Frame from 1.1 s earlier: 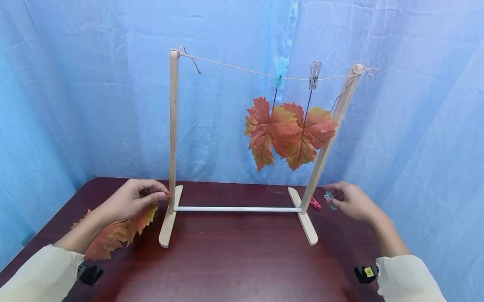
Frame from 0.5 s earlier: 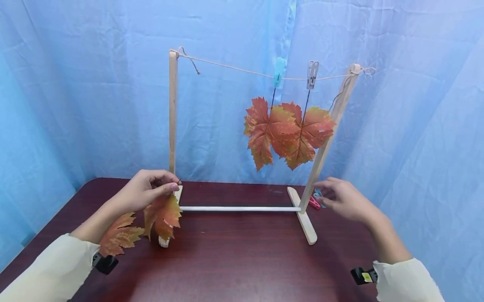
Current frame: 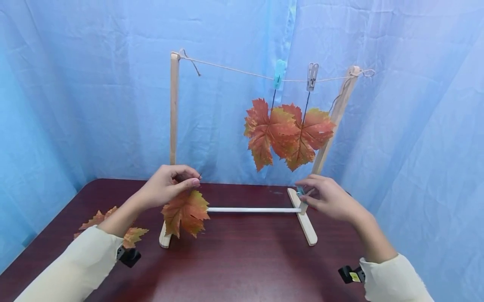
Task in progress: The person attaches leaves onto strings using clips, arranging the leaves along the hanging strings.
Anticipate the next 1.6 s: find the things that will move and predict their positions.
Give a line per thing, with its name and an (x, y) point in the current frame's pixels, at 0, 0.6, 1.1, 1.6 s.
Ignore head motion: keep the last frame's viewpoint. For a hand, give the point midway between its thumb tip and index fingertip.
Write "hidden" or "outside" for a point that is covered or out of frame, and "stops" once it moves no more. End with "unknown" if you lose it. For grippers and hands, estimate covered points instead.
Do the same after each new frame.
orange maple leaf: (185, 211) (207, 198) (218, 184) (225, 174)
teal plastic clip: (300, 193) (277, 188) (261, 163) (256, 138)
left hand: (203, 182) (224, 168) (234, 152) (237, 140)
right hand: (299, 192) (277, 182) (262, 162) (258, 134)

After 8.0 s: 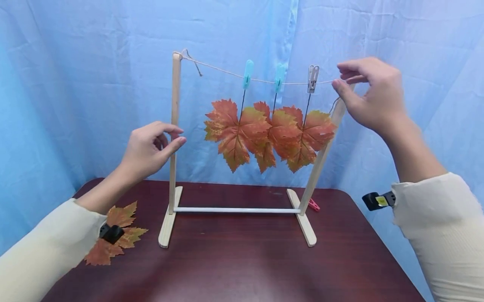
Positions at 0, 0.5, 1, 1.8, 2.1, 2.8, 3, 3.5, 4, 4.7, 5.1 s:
orange maple leaf: (115, 235) (115, 235) (115, 235) (113, 233) (112, 233) (126, 222) (131, 219) (137, 213) (138, 210) stops
left hand: (189, 138) (151, 154) (128, 175) (112, 235) (111, 239) (130, 229) (135, 225) (141, 219) (147, 233) (148, 238) (147, 238)
right hand: (338, 76) (357, 116) (343, 157) (324, 192) (317, 196) (314, 205) (315, 207) (319, 210) (316, 204) stops

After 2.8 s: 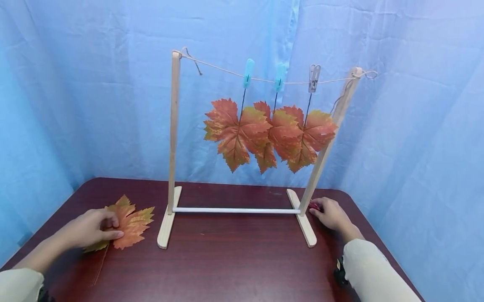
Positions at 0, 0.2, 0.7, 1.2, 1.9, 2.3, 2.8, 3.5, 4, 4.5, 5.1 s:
orange maple leaf: (124, 225) (129, 221) (135, 215) (136, 212) (136, 210) (136, 211) (136, 210) (133, 214) (131, 231) (138, 241) (168, 235)
red plastic clip: (315, 206) (315, 205) (316, 207) (316, 206) (315, 206) (317, 206) (320, 209) (322, 211) (313, 211) (298, 209) (276, 205)
left hand: (127, 231) (132, 227) (139, 221) (145, 236) (146, 240) (145, 240) (147, 234) (154, 223) (162, 217) (175, 210) (195, 197)
right hand: (314, 205) (315, 207) (319, 210) (316, 205) (314, 205) (314, 207) (317, 207) (320, 210) (312, 213) (297, 211) (276, 206)

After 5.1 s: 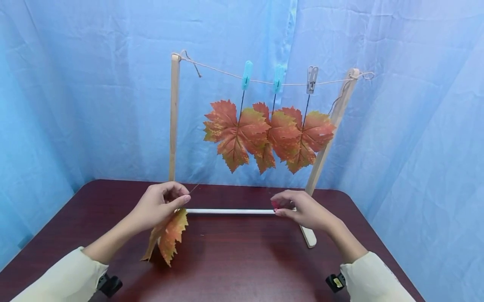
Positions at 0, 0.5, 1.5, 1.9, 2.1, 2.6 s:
orange maple leaf: (168, 235) (190, 219) (212, 186) (214, 174) (215, 168) (216, 156)
red plastic clip: (275, 205) (262, 201) (245, 183) (243, 169) (242, 157) (240, 122)
left hand: (195, 198) (205, 182) (218, 149) (220, 136) (221, 131) (221, 120)
right hand: (276, 207) (262, 203) (245, 182) (244, 167) (244, 157) (242, 123)

